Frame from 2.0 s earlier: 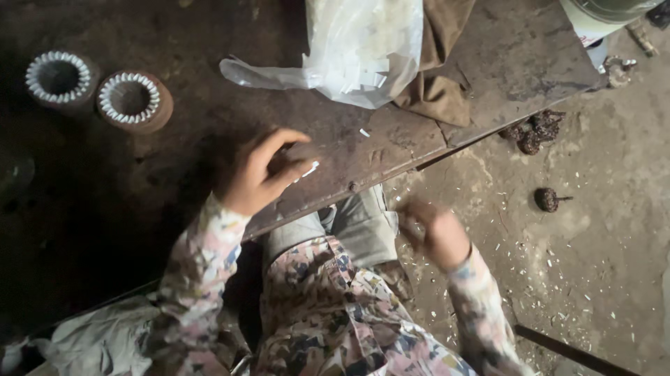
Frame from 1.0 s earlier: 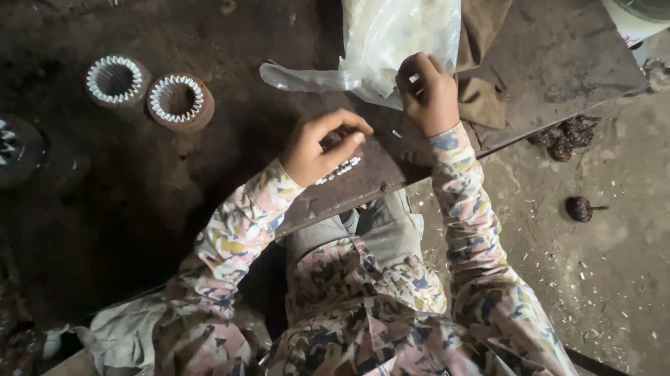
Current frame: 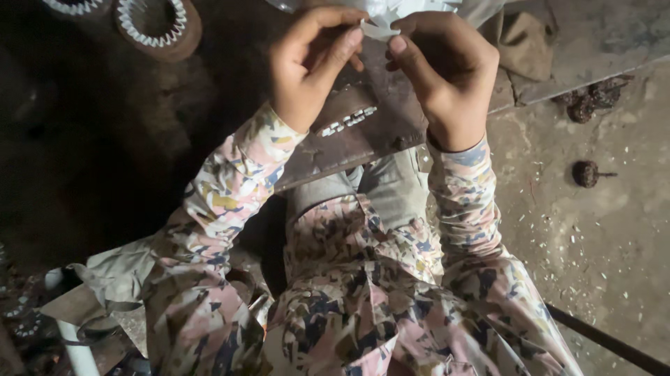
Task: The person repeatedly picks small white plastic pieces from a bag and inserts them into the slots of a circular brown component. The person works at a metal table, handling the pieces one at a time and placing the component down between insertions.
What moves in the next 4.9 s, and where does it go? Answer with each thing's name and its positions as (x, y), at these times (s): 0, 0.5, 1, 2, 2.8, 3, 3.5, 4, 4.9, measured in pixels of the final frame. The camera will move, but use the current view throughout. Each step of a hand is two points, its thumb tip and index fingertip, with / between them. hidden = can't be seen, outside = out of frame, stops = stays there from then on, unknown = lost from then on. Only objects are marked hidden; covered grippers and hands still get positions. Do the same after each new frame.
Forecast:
brown slotted stator ring: (343, 108) (343, 108) (343, 108) (333, 101) (337, 101) (332, 101) (338, 101) (336, 107) (359, 100)
small white plastic piece: (379, 31) (376, 45) (357, 73) (344, 121) hidden hidden hidden hidden hidden
left hand: (354, 38)/(359, 16) (360, 58)/(346, 57) (350, 73)/(331, 65) (358, 67)/(361, 67) (357, 69)/(363, 72) (355, 66)/(360, 69) (359, 67)/(363, 69) (360, 67)/(363, 68) (364, 71)/(365, 75)
right hand: (395, 42)/(404, 32) (396, 46)/(406, 53) (372, 90)/(368, 61) (348, 127)/(353, 122) (353, 139)/(352, 127) (349, 136)/(351, 129) (350, 132)/(345, 119) (350, 124)/(358, 119) (352, 124)/(352, 116)

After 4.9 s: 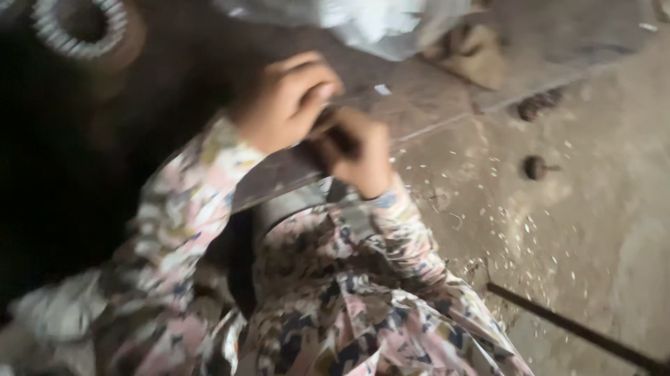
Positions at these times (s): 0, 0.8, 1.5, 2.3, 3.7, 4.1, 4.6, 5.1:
brown slotted stator ring: (327, 117) (301, 136) (298, 112) (281, 121) (278, 115) (259, 151) stops
small white plastic piece: hidden hidden hidden hidden hidden (315, 80) (332, 58) (343, 64)
left hand: (330, 85)/(332, 88) (271, 95)/(272, 78) (281, 128)/(271, 96) (283, 147)/(271, 97) (289, 124)/(283, 82) (308, 87)/(295, 56) (321, 62)/(319, 42) (332, 70)/(323, 72)
right hand: (321, 137)/(320, 129) (296, 156)/(304, 96) (309, 140)/(319, 86) (302, 139)/(313, 88) (395, 8)/outside (310, 92)/(312, 76) (343, 72)/(346, 61) (358, 68)/(358, 60)

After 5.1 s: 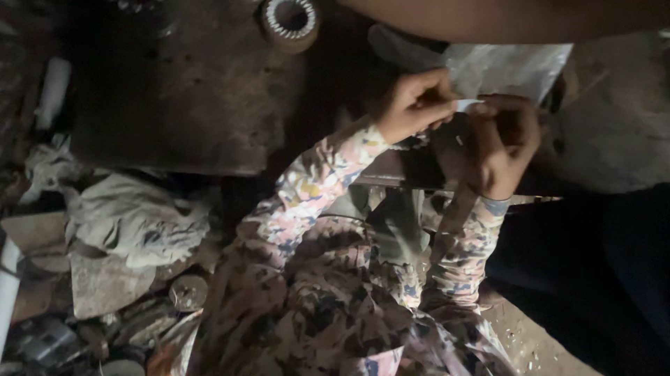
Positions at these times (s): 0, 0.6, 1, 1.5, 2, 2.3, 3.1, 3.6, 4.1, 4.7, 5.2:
brown slotted stator ring: (412, 139) (412, 139) (412, 139) (391, 107) (403, 100) (399, 104) (397, 101) (394, 104) (393, 111) stops
small white plastic piece: (468, 106) (448, 112) (431, 143) (376, 133) (382, 133) (386, 132) hidden hidden hidden hidden hidden
left hand: (451, 108)/(444, 106) (442, 103)/(449, 56) (405, 125)/(413, 106) (387, 89)/(393, 80) (394, 93)/(400, 83) (390, 91)/(397, 82) (393, 90)/(399, 81) (391, 87)/(397, 81) (388, 97)/(385, 81) (380, 103)/(378, 89) (378, 104)/(376, 85)
right hand: (483, 112)/(487, 107) (433, 124)/(448, 107) (443, 151)/(442, 142) (382, 139)/(388, 135) (388, 145)/(387, 128) (386, 154)/(387, 133) (385, 141)/(388, 129) (381, 131)/(405, 126) (389, 122)/(414, 87) (373, 139)/(412, 92) (376, 138)/(411, 91)

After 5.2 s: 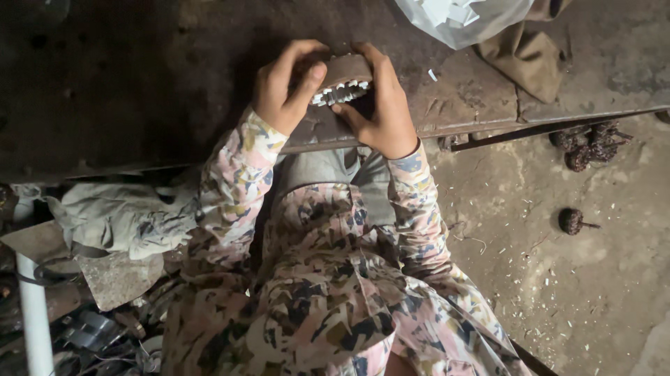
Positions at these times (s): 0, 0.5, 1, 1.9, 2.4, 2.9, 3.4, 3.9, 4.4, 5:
brown slotted stator ring: (341, 79) (348, 77) (354, 80) (354, 84) (357, 89) (360, 93) (360, 93) (360, 93) (337, 87) (310, 78)
small white plastic piece: hidden hidden hidden hidden (323, 112) (319, 143) (335, 165) (337, 182) (344, 125) (322, 105)
left hand: (326, 69)/(320, 46) (341, 103)/(336, 42) (354, 103)/(347, 46) (351, 116)/(333, 40) (294, 99)/(276, 77) (310, 106)/(297, 97) (312, 173)/(301, 173) (327, 172)/(320, 173) (382, 72)/(376, 33) (302, 70)/(293, 41)
right hand: (337, 108)/(362, 45) (366, 104)/(374, 45) (457, 43)/(462, 9) (472, 27)/outside (393, 162)/(402, 141) (359, 173)/(361, 161) (368, 182)/(369, 172) (340, 194)/(342, 179) (344, 138)/(353, 129) (329, 111)/(335, 108)

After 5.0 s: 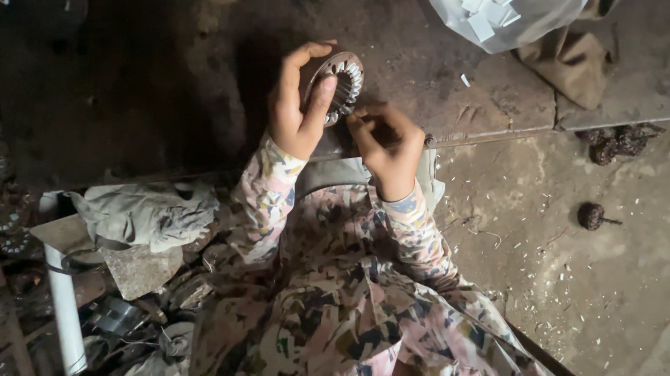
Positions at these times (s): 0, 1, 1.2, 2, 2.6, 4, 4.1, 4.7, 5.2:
left hand: (329, 79)/(320, 50) (336, 88)/(331, 59) (333, 88)/(329, 62) (329, 80)/(326, 55) (327, 79)/(323, 55) (355, 101)/(324, 49) (347, 120)/(322, 61) (338, 123)/(317, 71) (338, 125)/(320, 72)
right hand: (354, 120)/(360, 116) (360, 141)/(358, 124) (365, 143)/(361, 125) (356, 137)/(357, 127) (352, 121)/(359, 115) (346, 123)/(353, 62) (347, 121)/(354, 63) (350, 123)/(363, 66) (352, 123)/(367, 63)

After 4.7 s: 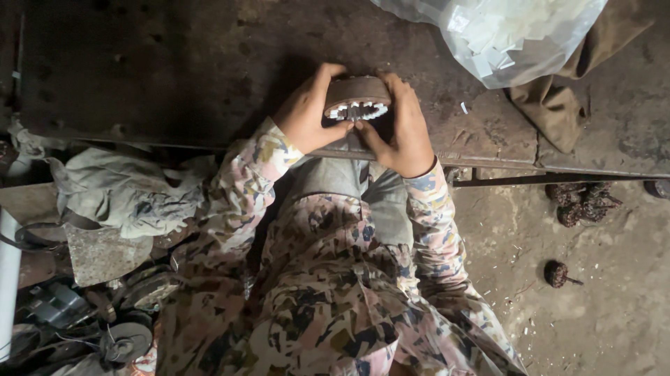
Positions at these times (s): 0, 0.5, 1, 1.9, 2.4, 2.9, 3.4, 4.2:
brown slotted stator ring: (357, 98) (360, 100) (358, 98) (357, 102) (351, 105) (335, 125) (354, 126) (394, 106)
left hand: (349, 124)/(341, 72) (349, 126)/(344, 72) (349, 124)/(347, 71) (356, 126)/(348, 62) (354, 129)/(346, 72) (332, 143)/(320, 105) (351, 140)/(343, 106) (457, 94)/(473, 46)
right hand: (361, 125)/(386, 73) (362, 126)/(389, 72) (362, 125)/(389, 72) (366, 127)/(387, 73) (363, 128)/(378, 76) (354, 142)/(366, 93) (496, 90)/(511, 89) (506, 109)/(519, 86)

